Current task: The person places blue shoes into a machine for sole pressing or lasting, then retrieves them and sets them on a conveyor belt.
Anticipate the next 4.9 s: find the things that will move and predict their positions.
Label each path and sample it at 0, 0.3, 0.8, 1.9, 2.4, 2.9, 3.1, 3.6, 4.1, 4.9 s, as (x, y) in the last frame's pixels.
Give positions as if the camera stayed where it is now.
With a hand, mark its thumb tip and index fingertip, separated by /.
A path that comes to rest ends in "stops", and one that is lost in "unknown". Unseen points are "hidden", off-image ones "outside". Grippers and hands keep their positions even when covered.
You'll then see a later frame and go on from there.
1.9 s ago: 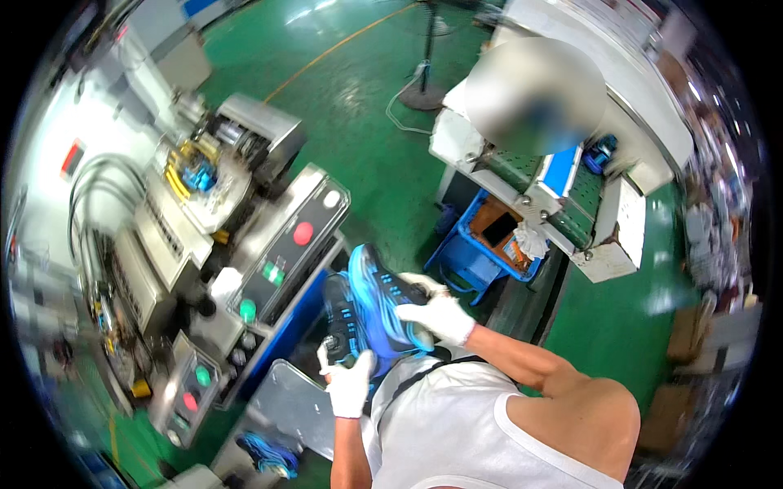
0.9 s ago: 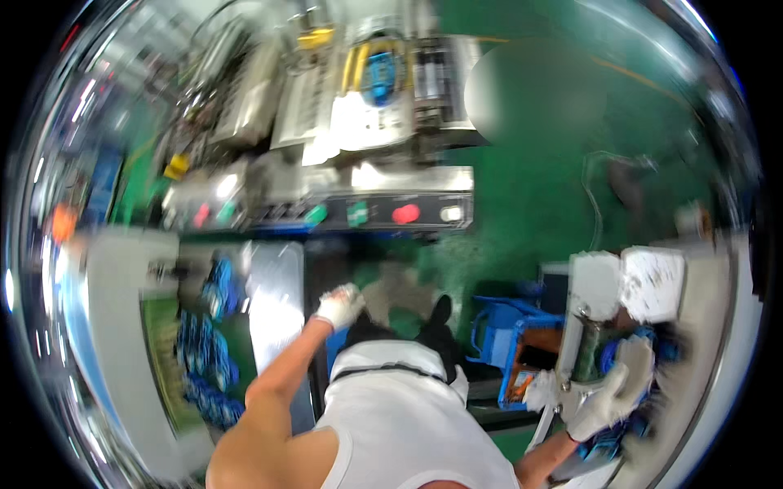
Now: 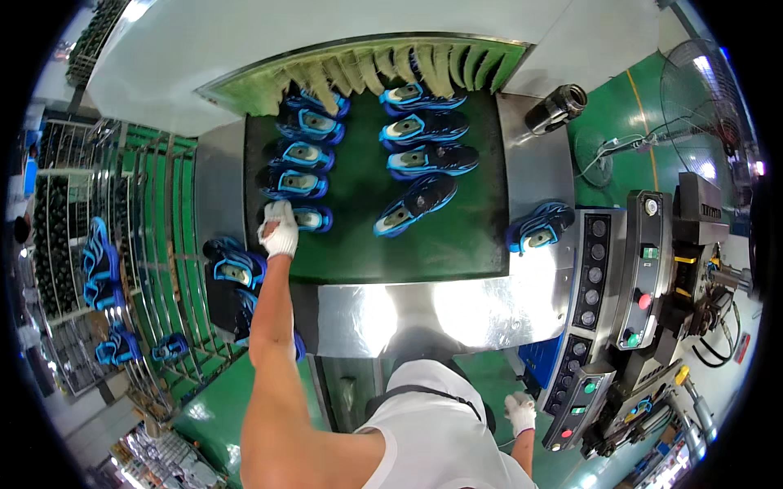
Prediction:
blue and black sneaker: (300, 219) (381, 280) (591, 441) (639, 425) (635, 392) (648, 419) stops
blue and black sneaker: (639, 410) (639, 410) (639, 410) (617, 407) (525, 314) (525, 322) (525, 322) (532, 333) outside outside
blue and black sneaker: (540, 227) (540, 227) (540, 227) (540, 227) (540, 227) (540, 227) (540, 227) (537, 270) (521, 480) outside
left hand: (290, 208)/(287, 204) (388, 281)/(383, 277) (623, 432)/(646, 423) (619, 397)/(629, 375) (513, 324)/(514, 296) (506, 327)/(507, 297) (525, 261)/(523, 224) (520, 287)/(514, 254) (501, 467)/(518, 452) outside
right hand: (507, 398)/(514, 393) (474, 364)/(494, 337) (571, 447)/(574, 435) (638, 428)/(633, 425) (636, 397)/(632, 401) (569, 375)/(597, 373) (551, 366)/(577, 361) (526, 337)/(523, 337) outside outside

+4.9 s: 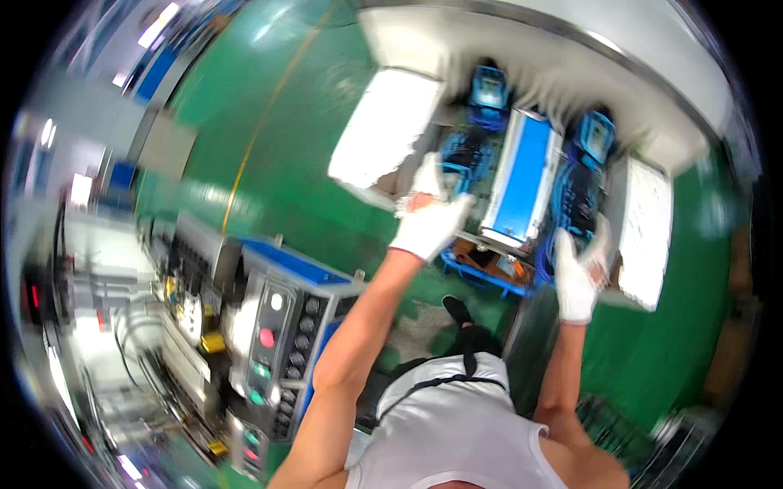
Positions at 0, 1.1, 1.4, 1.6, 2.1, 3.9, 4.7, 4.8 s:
blue and black sneaker: (186, 404) (186, 404) (186, 404) (186, 404) (186, 404) (333, 455) (352, 452) (352, 452)
blue and black sneaker: hidden hidden (329, 484) (298, 474) (228, 402) (189, 354) (183, 390) (183, 390)
left hand: (469, 202)/(433, 158) (393, 482)/(395, 488) (352, 486)/(350, 486) (318, 481)/(303, 476) (211, 424)/(203, 423) (347, 452)/(344, 457) outside outside
right hand: (569, 235)/(606, 219) (368, 386)/(363, 365) (337, 431)/(341, 413) (307, 455)/(320, 462) (228, 385)/(239, 396) (195, 372)/(198, 370) (283, 390)/(258, 388) (304, 394)/(283, 385)

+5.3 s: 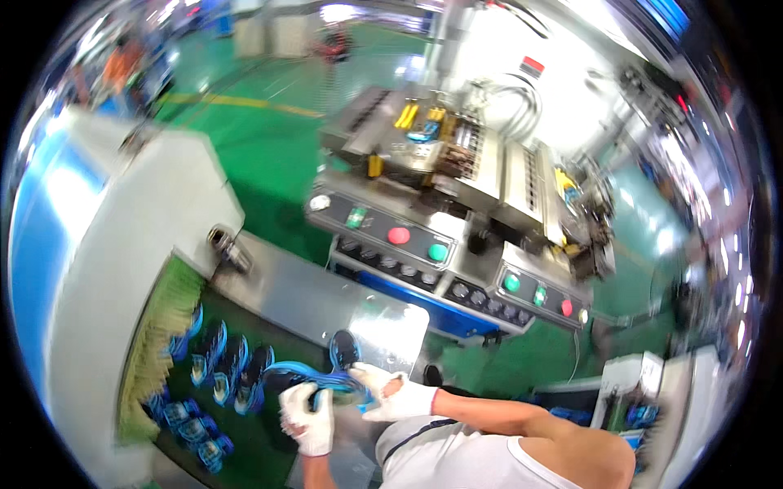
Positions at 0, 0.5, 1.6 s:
blue and black sneaker: (312, 381) (592, 294) (619, 290)
left hand: (321, 397)/(310, 393) (535, 266)/(552, 240) (552, 216)/(537, 200)
right hand: (366, 399)/(355, 367) (558, 329)/(546, 311) (590, 326)/(581, 320)

